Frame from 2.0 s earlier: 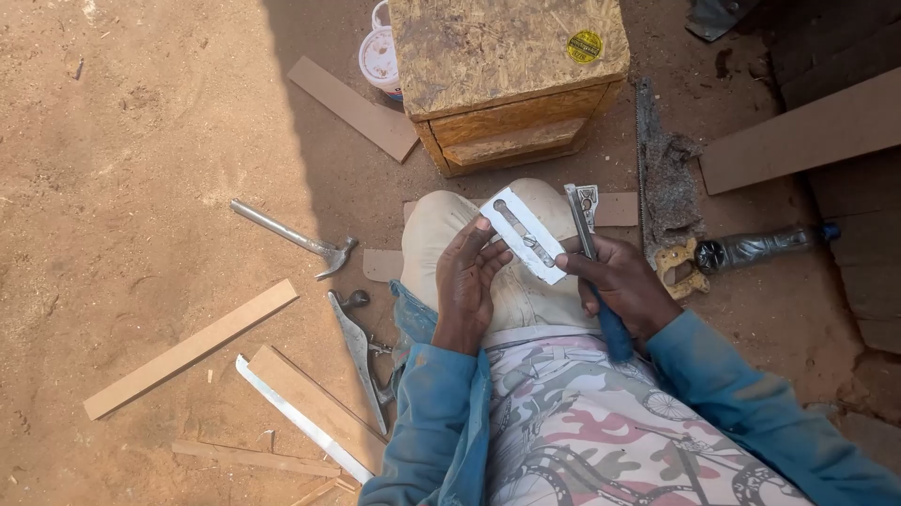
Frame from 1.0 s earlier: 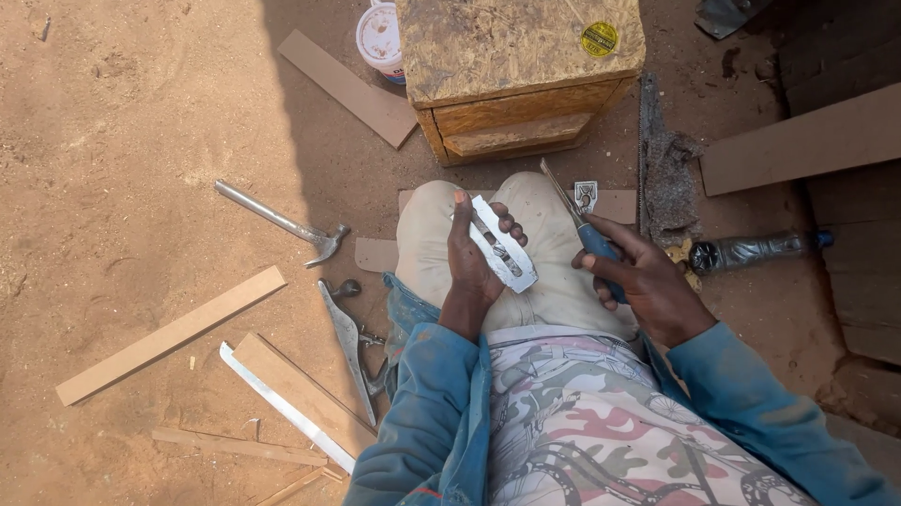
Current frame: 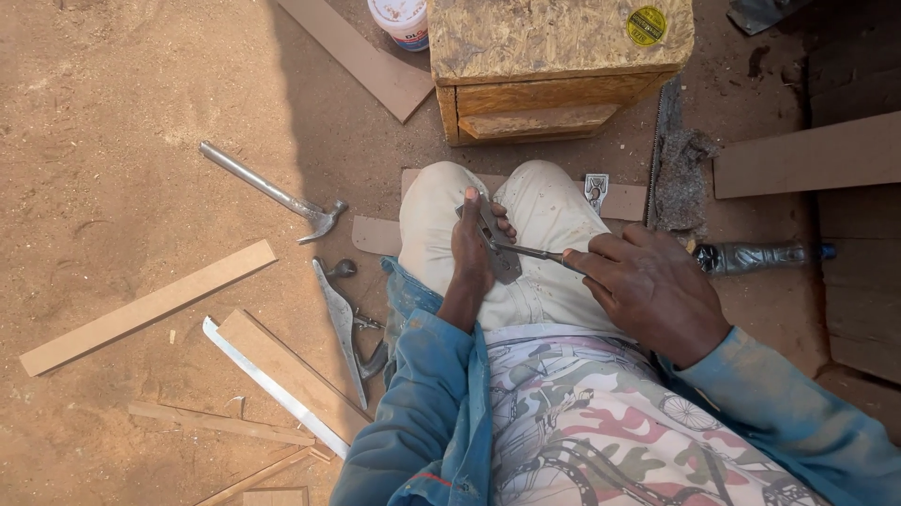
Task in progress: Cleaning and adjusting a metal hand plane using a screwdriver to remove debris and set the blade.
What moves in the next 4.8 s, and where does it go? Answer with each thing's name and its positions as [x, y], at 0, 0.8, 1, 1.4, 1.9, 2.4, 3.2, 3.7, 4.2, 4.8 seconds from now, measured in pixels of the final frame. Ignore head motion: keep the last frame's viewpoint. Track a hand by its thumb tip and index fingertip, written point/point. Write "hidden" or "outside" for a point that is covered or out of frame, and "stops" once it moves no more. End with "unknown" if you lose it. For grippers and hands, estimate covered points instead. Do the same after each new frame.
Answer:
slotted steel plane blade: [497, 242] [494, 243] [494, 244] [488, 246] [484, 239] [487, 242] [386, 278] [386, 278] hidden hidden
blue-handled chisel: [560, 259] [552, 242] [559, 245] [542, 242] [531, 232] [553, 233] [597, 242] [613, 255] [648, 235] [660, 238]
metal hand plane body: [348, 329] [348, 329] [348, 329] [348, 329] [348, 329] [348, 329] [336, 310] [330, 327] [358, 154] [517, 137]
left hand: [465, 189]/[500, 211] [481, 194]/[507, 221] [478, 195]/[500, 218] [471, 198]/[493, 221] [466, 191]/[497, 217] [466, 193]/[491, 215] [352, 294]/[338, 305] [323, 305]/[329, 305] [344, 143]/[361, 130] [503, 132]/[505, 132]
right hand: [583, 280]/[570, 263] [577, 251]/[572, 247] [590, 269]/[592, 245] [604, 251]/[548, 238] [569, 237]/[552, 233] [576, 242]/[567, 230] [616, 258]/[618, 245] [631, 277]/[630, 255] [667, 257]/[660, 241] [676, 278]/[672, 240]

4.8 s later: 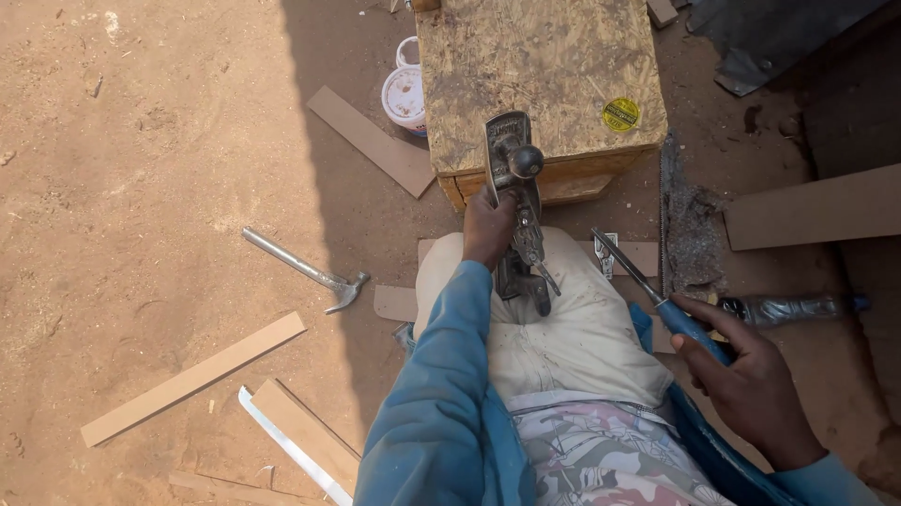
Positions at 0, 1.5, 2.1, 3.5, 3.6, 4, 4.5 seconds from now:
blue-handled chisel: [662, 304] [591, 263] [588, 267] [578, 265] [579, 265] [593, 262] [592, 271]
left hand: [509, 199]/[512, 197] [524, 202]/[524, 195] [525, 204]/[523, 193] [526, 205]/[520, 197] [527, 205]/[521, 199] [527, 207]/[523, 199] [522, 201]/[517, 197]
right hand: [678, 345]/[675, 305] [609, 297]/[609, 263] [605, 298]/[605, 265] [594, 301]/[588, 276] [593, 298]/[588, 273] [617, 274]/[607, 256] [605, 300]/[610, 285]

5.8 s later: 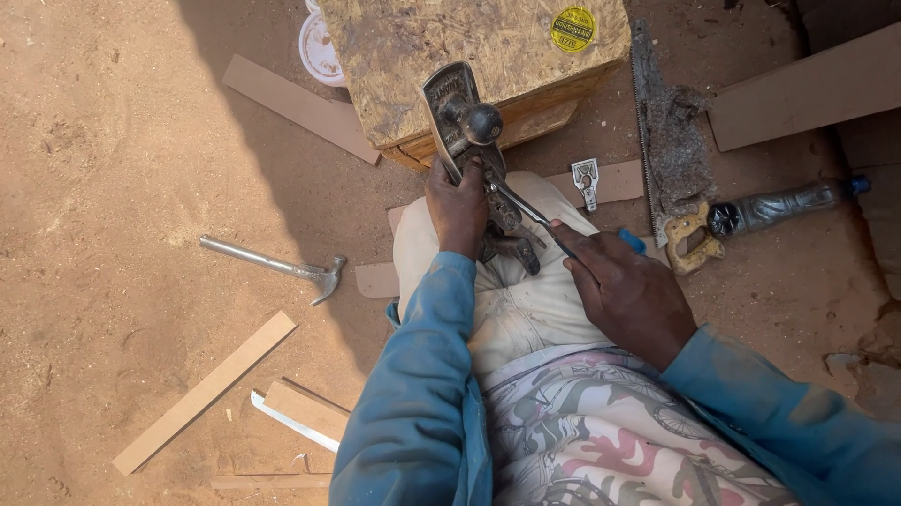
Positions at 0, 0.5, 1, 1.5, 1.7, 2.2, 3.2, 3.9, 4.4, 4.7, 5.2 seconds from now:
blue-handled chisel: [546, 225] [540, 219] [545, 212] [555, 228] [547, 225] [596, 223] [585, 223] [554, 212] [545, 205] [538, 199] [548, 206]
left hand: [475, 163]/[471, 157] [476, 162]/[473, 161] [476, 159]/[473, 153] [481, 158]/[480, 151] [475, 155]/[474, 151] [465, 137]/[470, 154] [477, 151]/[473, 147] [475, 155]/[467, 160] stops
right hand: [570, 260]/[553, 224] [566, 250]/[545, 219] [564, 241]/[548, 218] [577, 239]/[562, 219] [572, 233]/[551, 214] [622, 245]/[613, 214] [602, 252]/[604, 217] [587, 236]/[556, 215] [580, 232]/[550, 207] [574, 221]/[547, 195] [590, 233]/[560, 199]

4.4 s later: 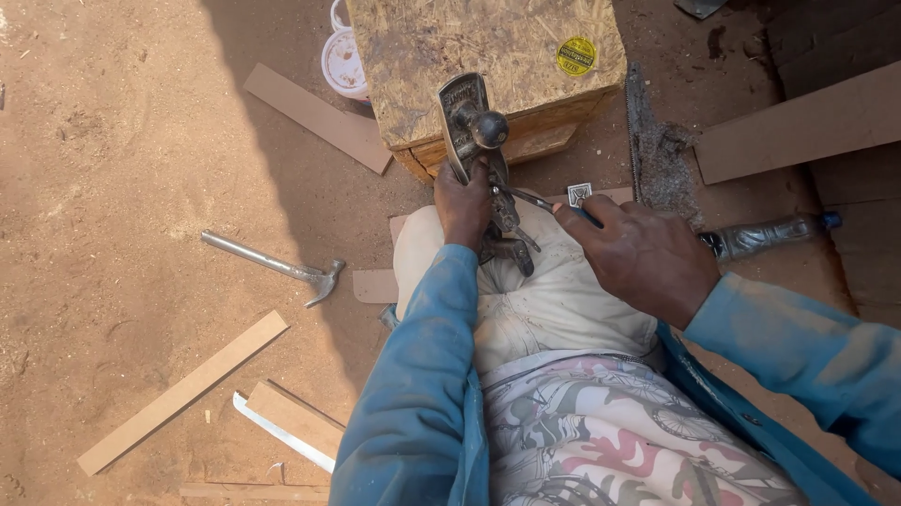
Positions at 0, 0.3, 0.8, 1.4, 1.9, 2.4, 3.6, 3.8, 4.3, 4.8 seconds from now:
blue-handled chisel: [555, 208] [548, 202] [557, 209] [573, 211] [563, 229] [547, 228] [536, 233] [547, 226] stops
left hand: [485, 161]/[476, 165] [482, 161]/[476, 163] [484, 166]/[481, 164] [490, 153]/[477, 150] [452, 145]/[469, 140] [480, 175]/[465, 164] [492, 203]/[449, 185] stops
right hand: [588, 234]/[560, 210] [582, 224]/[557, 199] [597, 237]/[569, 203] [592, 229]/[589, 196] [585, 248]/[579, 224] [562, 246]/[558, 222] [552, 257]/[552, 256] [565, 238]/[563, 220] [553, 236]/[544, 214] [561, 248]/[561, 218]

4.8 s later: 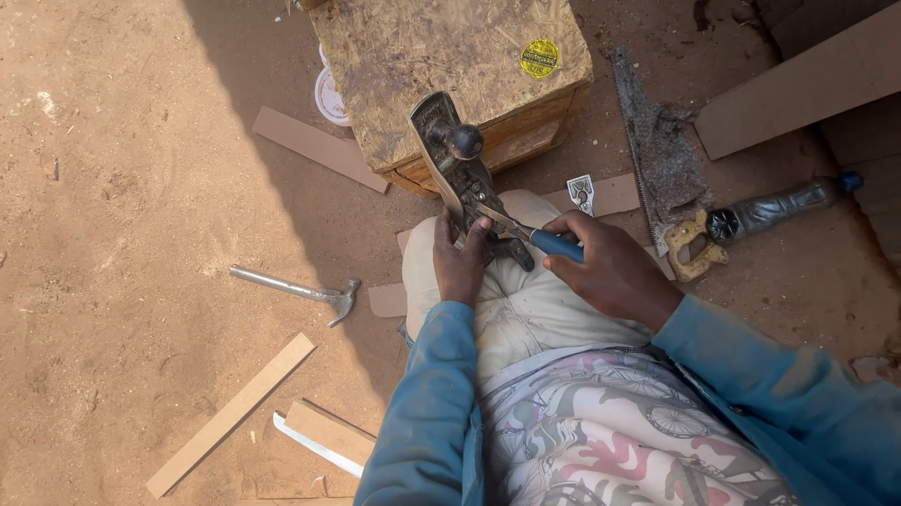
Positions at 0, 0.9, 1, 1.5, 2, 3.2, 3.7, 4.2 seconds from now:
blue-handled chisel: [534, 236] [530, 234] [528, 233] [525, 231] [534, 236] [594, 246] [583, 244] [544, 217]
left hand: [487, 217]/[445, 208] [445, 157]/[463, 178] [440, 155]/[463, 170] [448, 163]/[471, 167] [447, 157]/[477, 162] [473, 178]/[465, 164] [467, 163]/[464, 160] [458, 166]/[462, 170]
right hand: [551, 258]/[550, 228] [560, 259]/[538, 230] [560, 260]/[537, 233] [552, 256]/[533, 235] [551, 249]/[533, 230] [613, 265]/[606, 241] [598, 261]/[591, 228] [565, 239]/[548, 206]

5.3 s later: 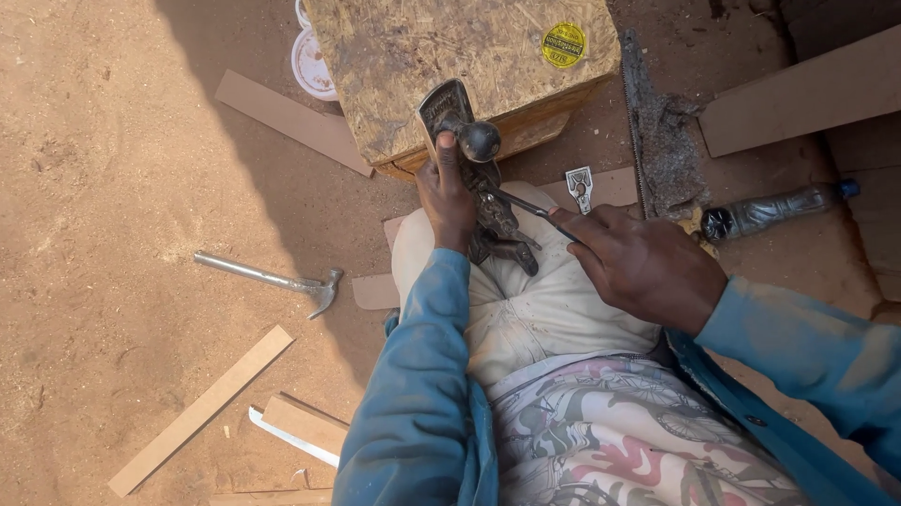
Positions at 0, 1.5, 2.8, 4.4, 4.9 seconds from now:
blue-handled chisel: [549, 216] [620, 237] [632, 242] [602, 230] hidden
metal hand plane body: [479, 180] [482, 166] [498, 191] [475, 217] hidden
left hand: [444, 146]/[475, 160] [461, 161]/[470, 158] [460, 154]/[496, 163] [480, 197]/[483, 175] unknown
right hand: [576, 246]/[558, 214] [644, 258]/[633, 235] [651, 262]/[637, 241] [601, 245]/[608, 239] [538, 198]/[523, 199]

